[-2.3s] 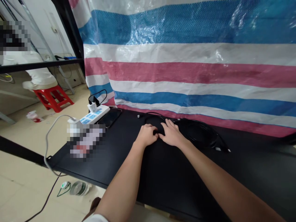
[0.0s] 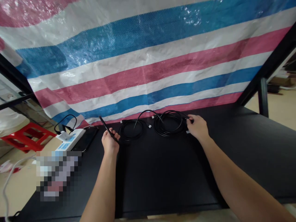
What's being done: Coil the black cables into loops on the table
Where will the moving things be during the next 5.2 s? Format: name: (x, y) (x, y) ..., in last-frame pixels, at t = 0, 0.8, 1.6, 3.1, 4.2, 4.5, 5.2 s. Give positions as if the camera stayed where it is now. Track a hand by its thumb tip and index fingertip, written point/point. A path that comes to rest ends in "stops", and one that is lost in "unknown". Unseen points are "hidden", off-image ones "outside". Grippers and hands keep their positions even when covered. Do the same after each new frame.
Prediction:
black cable: (150, 117) (151, 122) (147, 120) (151, 116) (150, 134) (150, 134) (148, 130)
left hand: (112, 128)/(110, 130) (105, 132)/(105, 132) (106, 131)/(107, 131) (109, 129)/(110, 134) (136, 130)/(133, 142) (132, 127)/(129, 142) (137, 128)/(139, 131)
right hand: (185, 119)/(184, 115) (203, 107)/(200, 112) (162, 127)/(175, 119) (168, 115)/(175, 121) (158, 128)/(166, 135) (157, 129)/(166, 134) (157, 121)/(163, 131)

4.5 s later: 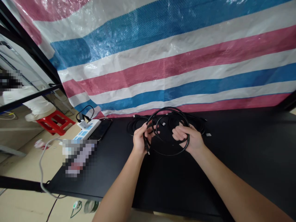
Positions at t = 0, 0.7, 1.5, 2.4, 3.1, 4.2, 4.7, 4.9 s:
black cable: (167, 131) (164, 126) (140, 120) (139, 125) (143, 125) stops
black cable: hidden (184, 124) (184, 124) (184, 124) (184, 124) (191, 118) (180, 120) (176, 120)
left hand: (147, 122)/(143, 136) (152, 123)/(153, 127) (133, 125)/(127, 118) (145, 135)/(149, 133) (147, 133)/(153, 131) (150, 128)/(148, 122) (155, 126)/(154, 126) (139, 119)/(138, 130)
right hand: (176, 126)/(185, 133) (176, 117)/(180, 129) (150, 117)/(152, 122) (148, 121)/(151, 119) (183, 118)/(180, 117) (209, 108)/(207, 112) (205, 113)/(195, 117) (209, 114)/(208, 116)

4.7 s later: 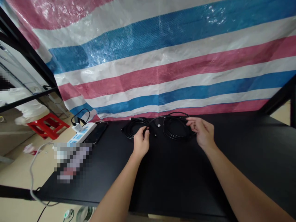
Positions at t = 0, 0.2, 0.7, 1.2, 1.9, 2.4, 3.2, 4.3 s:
black cable: (172, 124) (169, 123) (159, 119) (160, 119) (158, 122) (160, 116) (166, 122) (155, 126)
left hand: (149, 129)/(149, 129) (135, 122)/(133, 133) (120, 120)/(123, 130) (108, 129)/(109, 132) (124, 123)/(126, 133) (122, 125)/(124, 125) (142, 128)/(141, 139) (144, 127)/(144, 138)
right hand: (195, 117)/(187, 121) (199, 118)/(199, 119) (191, 124)/(192, 127) (213, 117)/(214, 121) (175, 129)/(184, 123) (198, 114)/(195, 123) (182, 122)/(180, 129) (164, 127)/(167, 135)

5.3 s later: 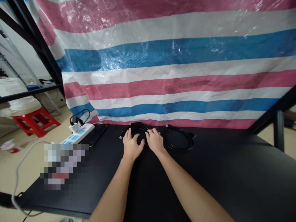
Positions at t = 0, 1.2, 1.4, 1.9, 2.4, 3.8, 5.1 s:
black cable: (178, 139) (178, 139) (178, 139) (183, 136) (177, 142) (169, 125) (166, 128)
left hand: (141, 140)/(140, 135) (142, 136)/(143, 135) (141, 136)/(142, 135) (141, 136)/(140, 133) (161, 146)/(161, 141) (113, 126)/(114, 133) (127, 128)/(127, 131)
right hand: (147, 133)/(146, 133) (190, 134)/(188, 131) (185, 137)/(188, 139) (193, 130)/(190, 131) (181, 135)/(177, 135) (204, 132)/(210, 134) (181, 135)/(193, 134)

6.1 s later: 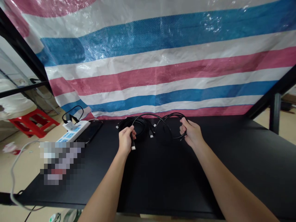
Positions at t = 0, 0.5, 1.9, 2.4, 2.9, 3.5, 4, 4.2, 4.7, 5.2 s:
black cable: (164, 123) (162, 121) (132, 127) (144, 132) (168, 129) (175, 126) (175, 126) (175, 126) (175, 126) (179, 122)
left hand: (133, 125)/(134, 133) (136, 125)/(133, 136) (124, 133)/(122, 127) (124, 131)/(123, 131) (120, 128)/(123, 129) (122, 128)/(123, 128) (124, 129)/(124, 129) stops
right hand: (180, 115)/(182, 123) (172, 126)/(179, 126) (136, 124)/(138, 123) (149, 136)/(152, 139) (174, 130)/(177, 133) (187, 125)/(185, 122) (187, 123)/(187, 121) (189, 122)/(188, 122) (189, 123)/(187, 121) (191, 118)/(191, 115)

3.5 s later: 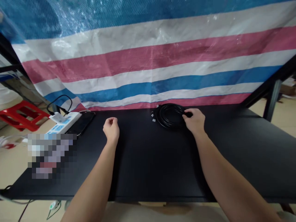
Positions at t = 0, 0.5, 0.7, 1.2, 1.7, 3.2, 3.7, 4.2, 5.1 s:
black cable: (171, 116) (171, 115) (171, 115) (171, 115) (176, 111) (158, 105) (152, 107) (140, 113) (144, 114)
left hand: (115, 119)/(116, 119) (117, 119)/(117, 119) (117, 120)/(117, 120) (117, 120)/(117, 119) (118, 120)/(117, 119) (120, 113)/(119, 117) (111, 113)/(111, 119) (111, 114)/(110, 122) (98, 120)/(100, 122)
right hand: (184, 114)/(182, 111) (184, 112)/(184, 111) (186, 111)/(185, 111) (186, 112)/(184, 111) (188, 107)/(188, 104) (189, 109)/(187, 109) (188, 109)/(185, 110) (187, 110)/(183, 110) (175, 113)/(179, 118)

